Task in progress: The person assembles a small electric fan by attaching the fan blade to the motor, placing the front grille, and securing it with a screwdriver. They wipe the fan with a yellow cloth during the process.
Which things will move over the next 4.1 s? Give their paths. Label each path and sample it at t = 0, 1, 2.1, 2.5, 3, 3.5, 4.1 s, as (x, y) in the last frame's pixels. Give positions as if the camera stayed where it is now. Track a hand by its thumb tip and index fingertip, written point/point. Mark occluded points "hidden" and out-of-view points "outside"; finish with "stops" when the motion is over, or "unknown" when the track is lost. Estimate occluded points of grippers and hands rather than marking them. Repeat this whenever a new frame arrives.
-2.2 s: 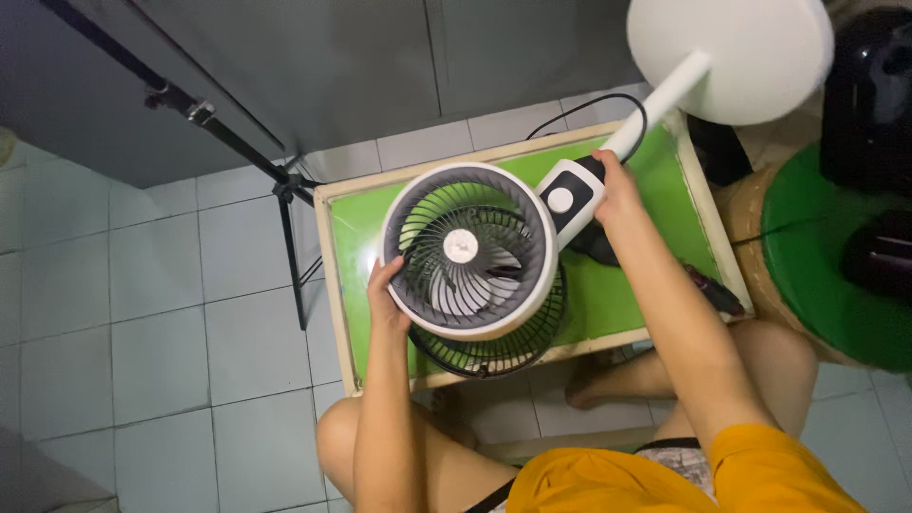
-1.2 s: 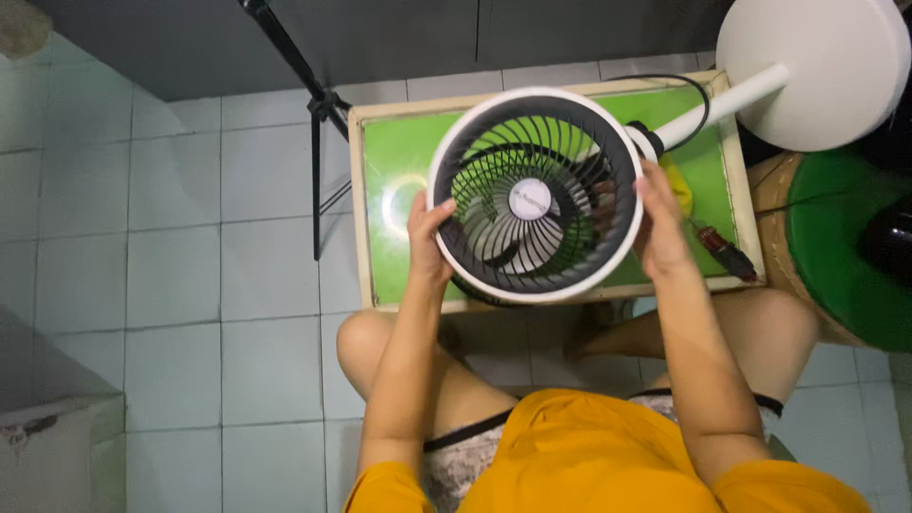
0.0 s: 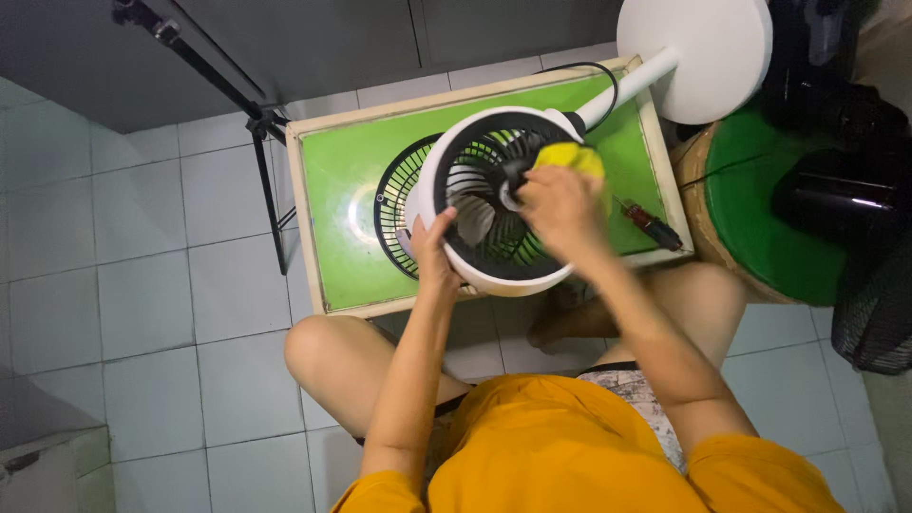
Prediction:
round front grille with white rim: (506, 198) (516, 200) (486, 185) (489, 171) (513, 173) (480, 154) (512, 202)
yellow cleaning cloth: (573, 164) (571, 190) (606, 207) (634, 194) (548, 224) (616, 214) (650, 193)
left hand: (447, 213)/(435, 200) (460, 212)/(454, 196) (382, 198)/(408, 183) (392, 203)/(416, 188) (405, 208)/(439, 192) (372, 205)/(399, 182) (417, 203)/(434, 196)
right hand: (532, 205)/(537, 182) (507, 220)/(498, 189) (607, 191)/(624, 170) (631, 206)/(639, 199) (517, 277)/(499, 256) (631, 208)/(636, 187) (594, 178)/(590, 150)

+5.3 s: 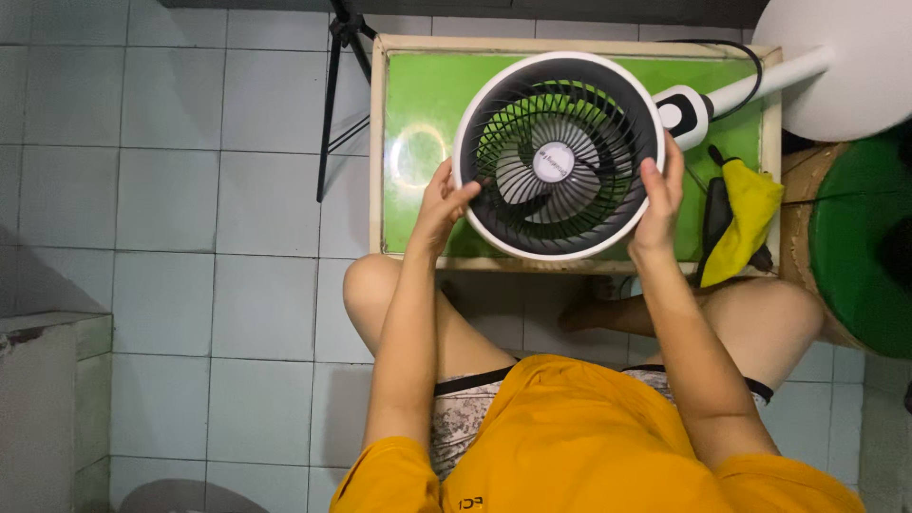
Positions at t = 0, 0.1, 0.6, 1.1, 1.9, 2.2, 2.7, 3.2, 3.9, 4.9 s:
round front grille with white rim: (557, 158) (550, 164) (565, 176) (555, 170) (549, 166) (549, 165) (549, 166) (550, 167) (542, 176) (540, 184)
yellow cleaning cloth: (741, 218) (741, 218) (741, 218) (741, 218) (741, 218) (741, 218) (741, 218) (741, 218) (731, 206) (598, 169)
left hand: (470, 184)/(466, 156) (477, 189)/(464, 156) (471, 186)/(462, 158) (454, 170)/(458, 152) (449, 155)/(463, 140) (446, 146)/(465, 135) (445, 142)/(467, 133) (441, 147)/(464, 134) (506, 195)/(477, 158) (475, 173)/(462, 150)
right hand: (648, 164)/(657, 131) (641, 170)/(656, 130) (654, 184)/(657, 161) (635, 180)/(645, 162) (626, 181)/(640, 167) (624, 184)/(638, 173) (624, 187)/(639, 175) (649, 189)/(639, 178) (734, 221)/(760, 197) (563, 211)/(547, 193)

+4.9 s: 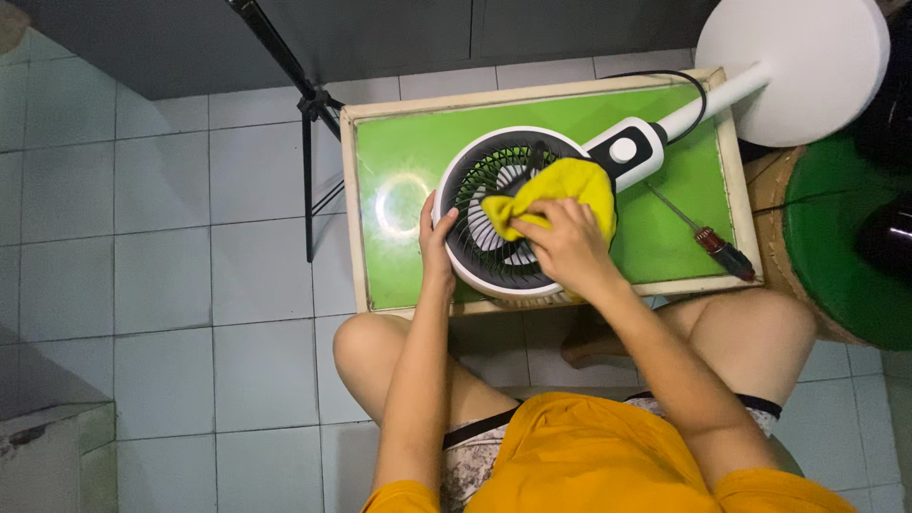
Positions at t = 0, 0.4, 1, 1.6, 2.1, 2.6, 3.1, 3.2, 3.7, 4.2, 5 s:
white fan with stand and black rear cage: (623, 152) (623, 152) (623, 152) (623, 152) (623, 152) (623, 152) (623, 152) (623, 152) (634, 151) (670, 128) (655, 95)
round front grille with white rim: (516, 214) (518, 211) (526, 226) (521, 215) (522, 215) (522, 219) (523, 211) (522, 212) (530, 219) (557, 194) (562, 209)
yellow cleaning cloth: (564, 197) (686, 201) (536, 165) (678, 186) (681, 200) (679, 236) stops
left hand: (452, 212)/(438, 191) (450, 213)/(436, 190) (454, 219)/(440, 194) (452, 217)/(437, 193) (454, 216)/(437, 193) (454, 220)/(438, 195) (453, 210)/(441, 198) (453, 211)/(442, 197) (479, 231)/(457, 210) (515, 215)/(463, 161) (509, 251)/(494, 179)
right hand: (539, 239)/(521, 224) (692, 193)/(697, 177) (486, 184)/(460, 160) (710, 193)/(712, 172) (698, 208)/(706, 182) (514, 259)/(513, 215) (623, 189)/(640, 169) (638, 178)/(650, 170) (605, 160)/(585, 166) (649, 139)/(618, 136) (701, 87)/(659, 80)

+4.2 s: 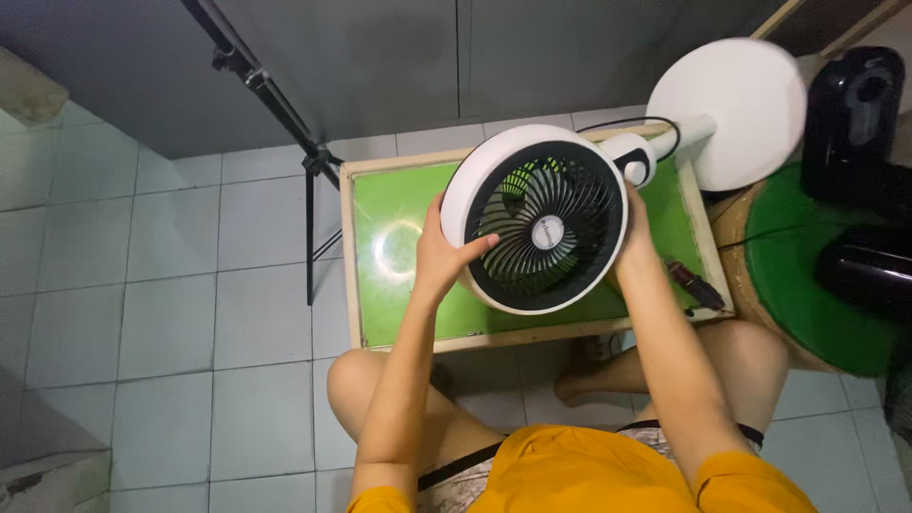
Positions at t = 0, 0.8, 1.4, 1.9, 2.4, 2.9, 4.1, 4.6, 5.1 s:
white fan with stand and black rear cage: (627, 162) (610, 135) (571, 162) (573, 175) (578, 167) (565, 162) (573, 166) stops
round front grille with white rim: (539, 222) (542, 236) (486, 234) (485, 225) (485, 225) (483, 217) (482, 219) (487, 220) (491, 222)
left hand: (493, 240)/(448, 192) (488, 274)/(471, 207) (434, 277)/(456, 279) (462, 301)/(458, 268) (417, 242)/(398, 234) (413, 234)/(411, 221) (424, 232)/(411, 221) (427, 222)/(419, 216) (433, 231)/(436, 224)
right hand: (621, 173)/(594, 170) (663, 126)/(628, 120) (641, 140)/(603, 126) (641, 146)/(602, 141) (642, 161)/(615, 154) (534, 217)/(560, 198) (500, 260)/(538, 215) (484, 288)/(492, 245) (474, 282)/(467, 247)

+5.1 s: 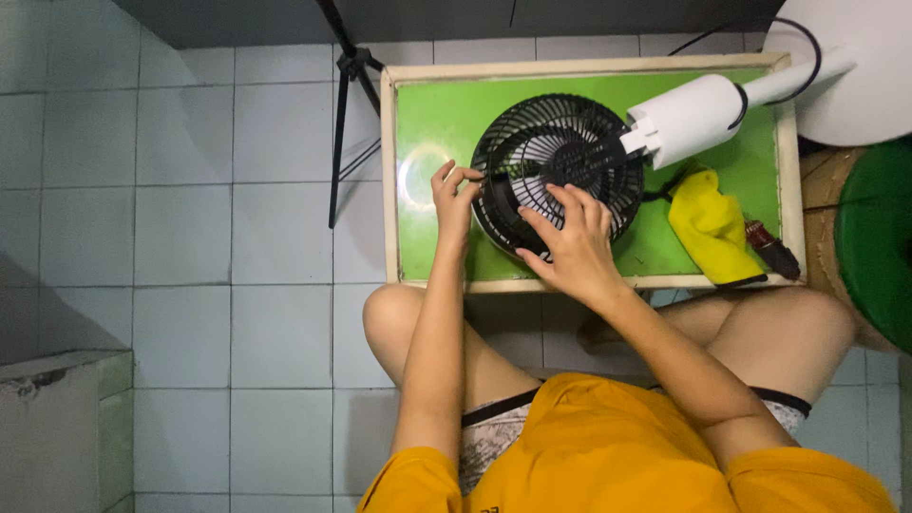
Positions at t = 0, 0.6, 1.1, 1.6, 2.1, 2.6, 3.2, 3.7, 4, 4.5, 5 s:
white fan with stand and black rear cage: (673, 124) (668, 125) (668, 118) (663, 119) (667, 110) (685, 117) (664, 121) (654, 121) (650, 126) (654, 119) (663, 118)
round front grille with white rim: (556, 185) (556, 185) (555, 182) (551, 179) (549, 176) (547, 177) (523, 179) (523, 179) (520, 172) (523, 168) (528, 171)
left hand: (473, 187)/(478, 180) (480, 185)/(482, 177) (488, 171)/(477, 169) (486, 176)/(473, 162) (474, 184)/(461, 164) (447, 166)/(447, 158) (437, 192)/(431, 192) (427, 180)/(424, 186) (432, 162)/(430, 163) (443, 162)/(436, 157) (467, 170)/(441, 146)
right hand: (526, 252)/(524, 212) (522, 251)/(530, 204) (711, 136)/(679, 136) (711, 112)/(683, 101) (709, 114)/(692, 97) (724, 122)/(710, 95) (704, 126)/(690, 102) (692, 128)/(676, 101) (685, 132)/(671, 107) (690, 132)/(675, 105) (736, 110)/(709, 84)

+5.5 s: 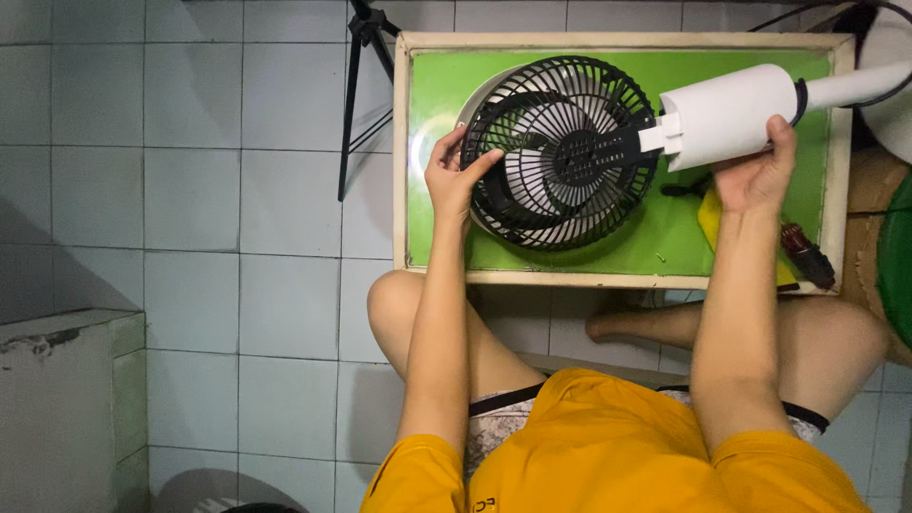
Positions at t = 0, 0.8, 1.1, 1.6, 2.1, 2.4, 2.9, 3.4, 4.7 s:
white fan with stand and black rear cage: (705, 121) (701, 123) (711, 115) (714, 106) (704, 93) (695, 87) (689, 78) (684, 77) (674, 78)
left hand: (496, 154)/(466, 127) (469, 142)/(462, 143) (467, 134)/(462, 144) (470, 133)/(461, 133) (488, 139)/(452, 128) (490, 139)/(450, 133) (490, 140)/(449, 138) (486, 143)/(449, 143) (484, 145)/(448, 133)
right hand: (773, 123)/(761, 90) (782, 138)/(769, 100) (781, 139)/(774, 101) (774, 120)/(750, 84) (760, 98)/(733, 64) (752, 91)/(724, 61) (751, 78)/(720, 49) (746, 75)/(714, 49) (733, 76)/(705, 58)

